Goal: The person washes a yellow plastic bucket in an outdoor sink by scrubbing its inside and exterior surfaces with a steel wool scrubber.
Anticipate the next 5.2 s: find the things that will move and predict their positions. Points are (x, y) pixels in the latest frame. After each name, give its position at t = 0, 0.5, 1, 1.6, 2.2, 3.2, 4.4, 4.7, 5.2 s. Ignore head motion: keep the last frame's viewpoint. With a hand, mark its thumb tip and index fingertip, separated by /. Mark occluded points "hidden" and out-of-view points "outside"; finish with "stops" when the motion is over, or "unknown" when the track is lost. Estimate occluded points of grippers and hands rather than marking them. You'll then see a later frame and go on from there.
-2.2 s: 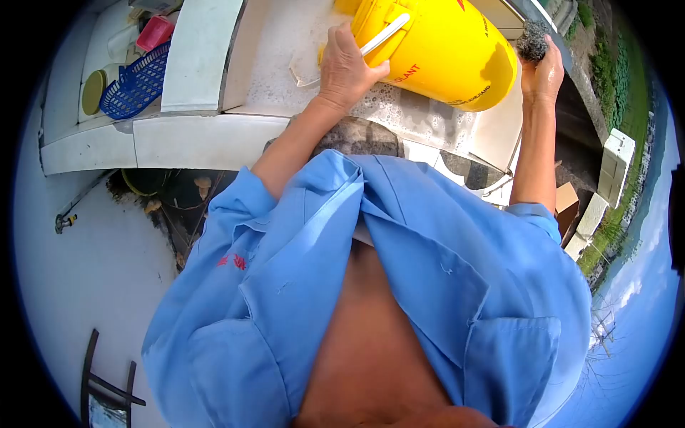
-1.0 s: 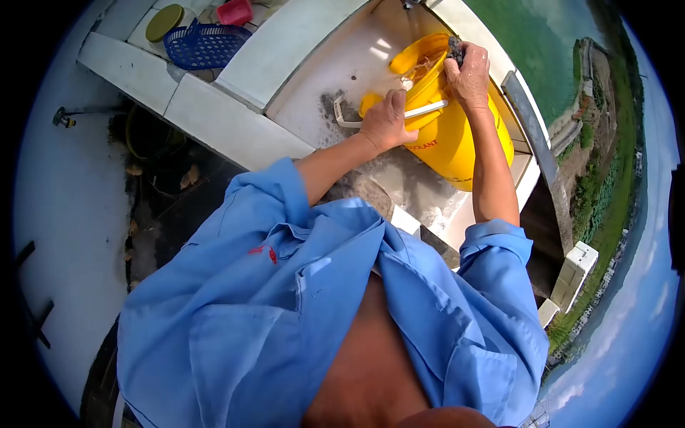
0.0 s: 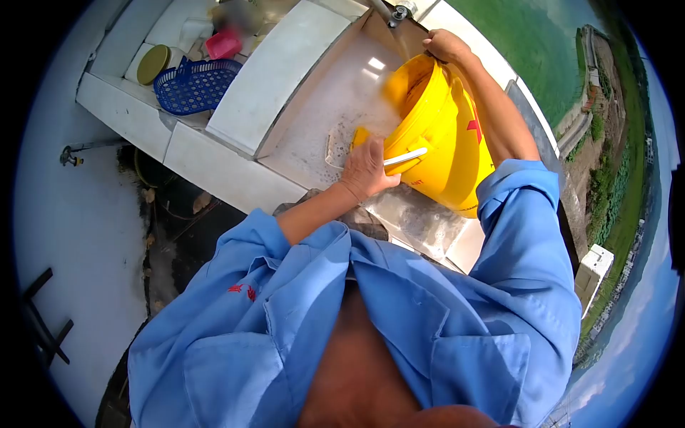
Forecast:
yellow plastic bucket: (437, 136) (444, 145) (449, 137) (431, 139) (435, 146) (434, 147) (440, 151) (446, 149) (428, 161)
steel wool scrubber: (430, 39) (434, 69) (409, 120) (450, 63) (475, 83) (457, 60) (459, 106) (443, 140) (442, 87)
left hand: (394, 172)/(383, 137) (396, 167)/(385, 133) (397, 169)/(386, 133) (397, 169)/(386, 133) (401, 168)/(390, 132) (408, 176)/(397, 133) (412, 144)/(399, 134) (416, 141)/(403, 133) (384, 192)/(375, 180)
right hand: (425, 40)/(432, 43) (425, 68)/(431, 64) (402, 113)/(408, 111) (451, 52)/(453, 56) (485, 67)/(477, 71) (449, 50)/(464, 61) (464, 87)/(469, 94) (441, 124)/(452, 129) (438, 71)/(446, 77)

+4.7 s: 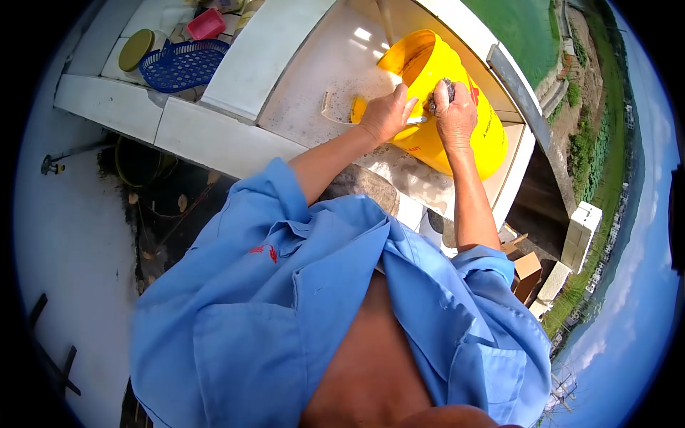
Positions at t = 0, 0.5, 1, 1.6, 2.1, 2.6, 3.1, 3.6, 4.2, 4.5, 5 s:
yellow plastic bucket: (443, 105) (427, 117) (443, 109) (443, 107) (448, 102) (457, 101) (447, 105) (444, 105) (447, 101) (447, 109) (443, 114)
steel wool scrubber: (441, 96) (431, 52) (461, 74) (453, 108) (458, 181) (441, 132) (469, 103) (474, 98) (453, 102) (455, 115) (440, 126)
left hand: (414, 100)/(401, 93) (388, 149)/(378, 139) (407, 122)/(396, 113) (414, 114)/(401, 107) (433, 85)/(436, 83) (430, 70)/(429, 78) (430, 75)/(427, 84) (433, 75)/(429, 80) (432, 75)/(426, 80) (429, 82)/(423, 87) (422, 98)/(415, 100)
right hand: (439, 81)/(448, 87) (427, 37)/(434, 43) (453, 68)/(466, 66) (446, 104)/(457, 101) (443, 185)/(448, 177) (440, 130)/(438, 115) (462, 102)/(465, 93) (469, 96)/(467, 81) (446, 94)/(450, 91) (450, 114)/(444, 103) (437, 129)/(435, 117)

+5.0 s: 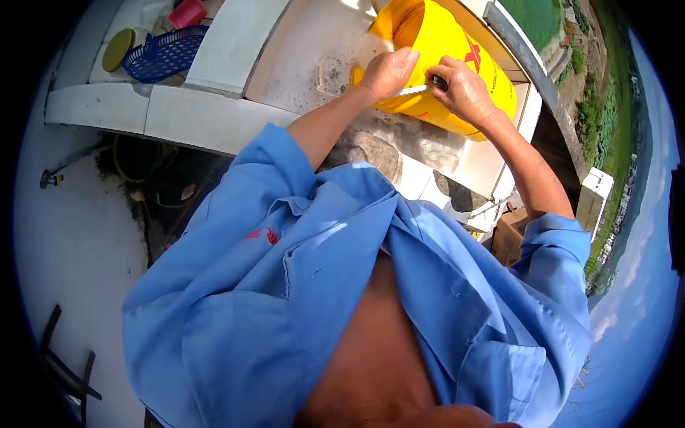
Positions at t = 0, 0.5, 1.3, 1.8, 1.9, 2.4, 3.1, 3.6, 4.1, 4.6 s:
yellow plastic bucket: (441, 70) (436, 70) (453, 73) (458, 66) (455, 66) (454, 70) (444, 78) (443, 79) (446, 84) (456, 77)
steel wool scrubber: (439, 81) (463, 62) (443, 163) (448, 132) (449, 123) (455, 64) (461, 40) (463, 25) (463, 31) (447, 116)
left hand: (416, 54)/(410, 58) (422, 44)/(416, 52) (425, 42)/(415, 41) (444, 60)/(425, 36) (442, 70)/(421, 43) (433, 82)/(432, 67) (430, 74)/(426, 61) (423, 91)/(422, 81) (418, 97)/(419, 85) (435, 72)/(433, 61)
right hand: (436, 85)/(433, 73) (453, 60)/(458, 53) (434, 153)/(438, 152) (396, 138)/(395, 120) (387, 132)/(384, 111) (448, 67)/(456, 48) (451, 29)/(462, 27) (455, 16)/(463, 20) (460, 18)/(464, 22) (442, 106)/(449, 99)

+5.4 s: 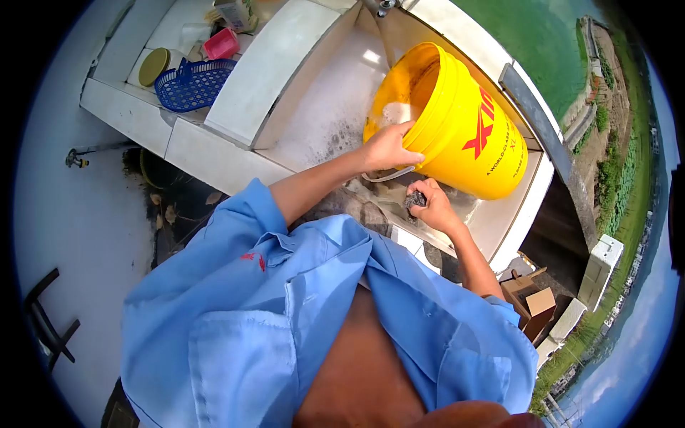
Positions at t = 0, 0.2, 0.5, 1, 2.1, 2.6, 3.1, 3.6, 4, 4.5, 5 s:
yellow plastic bucket: (452, 123) (451, 122) (454, 136) (459, 138) (460, 145) (467, 163) (473, 176) (456, 169) (460, 161) (466, 165) (478, 179)
steel wool scrubber: (415, 201) (465, 176) (420, 100) (430, 112) (474, 80) (418, 151) (452, 167) (488, 103) (464, 154) (479, 105) (432, 215)
left hand: (424, 153)/(426, 135) (444, 153)/(444, 134) (429, 177)/(423, 166) (421, 176)/(412, 167) (438, 161)/(422, 151) (415, 186)/(407, 167) (427, 184)/(425, 162) (420, 190)/(413, 160) (415, 196)/(412, 167) (416, 196)/(411, 167) (431, 189)/(433, 165)
right hand: (414, 208)/(411, 191) (459, 183)/(466, 164) (413, 102)/(415, 89) (422, 129)/(421, 119) (469, 58)/(472, 57) (410, 143)/(412, 140) (444, 153)/(456, 148) (479, 96)/(481, 94) (459, 147)/(467, 136) (483, 88)/(481, 93) (434, 209)/(440, 205)

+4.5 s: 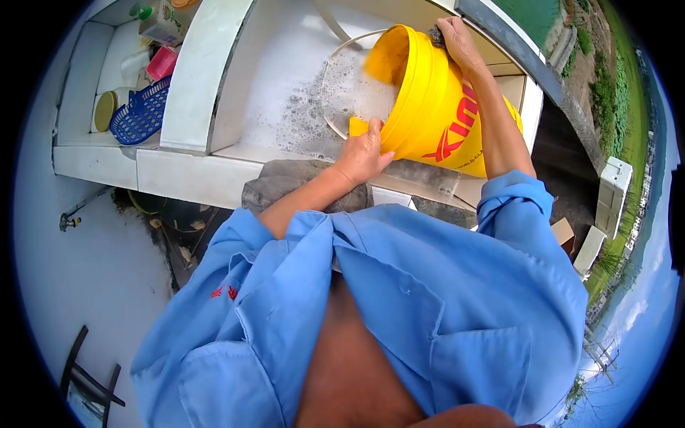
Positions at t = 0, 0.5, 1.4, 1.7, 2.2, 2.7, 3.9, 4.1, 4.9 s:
yellow plastic bucket: (439, 105) (455, 117) (420, 81) (417, 69) (407, 71) (390, 70) (405, 82) (413, 81) (413, 79)
steel wool scrubber: (438, 37) (412, 167) (405, 137) (409, 140) (340, 83) (349, 49) (438, 161) (452, 158) (406, 3)
left hand: (391, 150)/(377, 121) (404, 139)/(401, 112) (372, 81)/(355, 60) (367, 72)/(337, 48) (369, 93)/(350, 66) (371, 115)/(346, 96) (361, 98)/(353, 77) (380, 38)/(373, 39) (365, 39)/(355, 42)
right hand: (437, 19)/(437, 25) (413, 160)/(418, 154) (415, 143)/(408, 120) (408, 145)/(404, 124) (342, 82)/(328, 65) (345, 49)/(337, 29) (435, 164)/(436, 149) (445, 149)/(450, 143) (403, 0)/outside

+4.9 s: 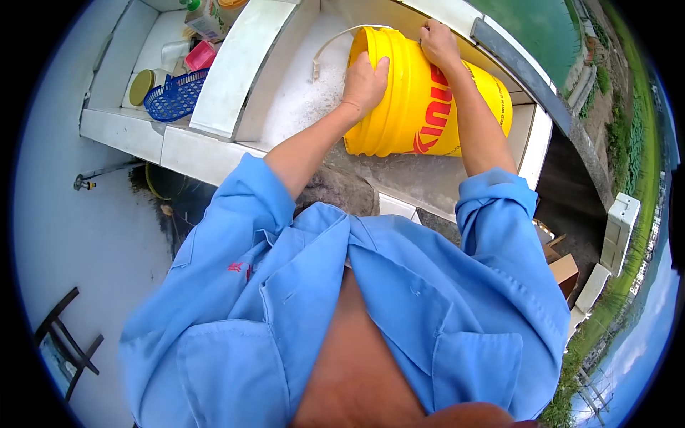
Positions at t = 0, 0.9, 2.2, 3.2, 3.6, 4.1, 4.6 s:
yellow plastic bucket: (426, 96) (440, 109) (397, 103) (388, 106) (394, 112) (404, 87) (401, 89)
steel wool scrubber: (426, 29) (485, 97) (427, 157) (440, 156) (464, 135) (479, 122) (488, 125)
left hand: (386, 56)/(378, 60) (389, 55)/(386, 56) (421, 85)/(427, 65) (417, 84)/(423, 67) (372, 50)/(380, 43) (376, 25)/(378, 18) (372, 31)/(377, 21)
right hand: (423, 26)/(427, 24) (481, 92)/(487, 83) (431, 156)/(436, 144) (442, 150)/(443, 142) (477, 127)/(475, 127) (474, 124)/(486, 121) (478, 124)/(483, 109)

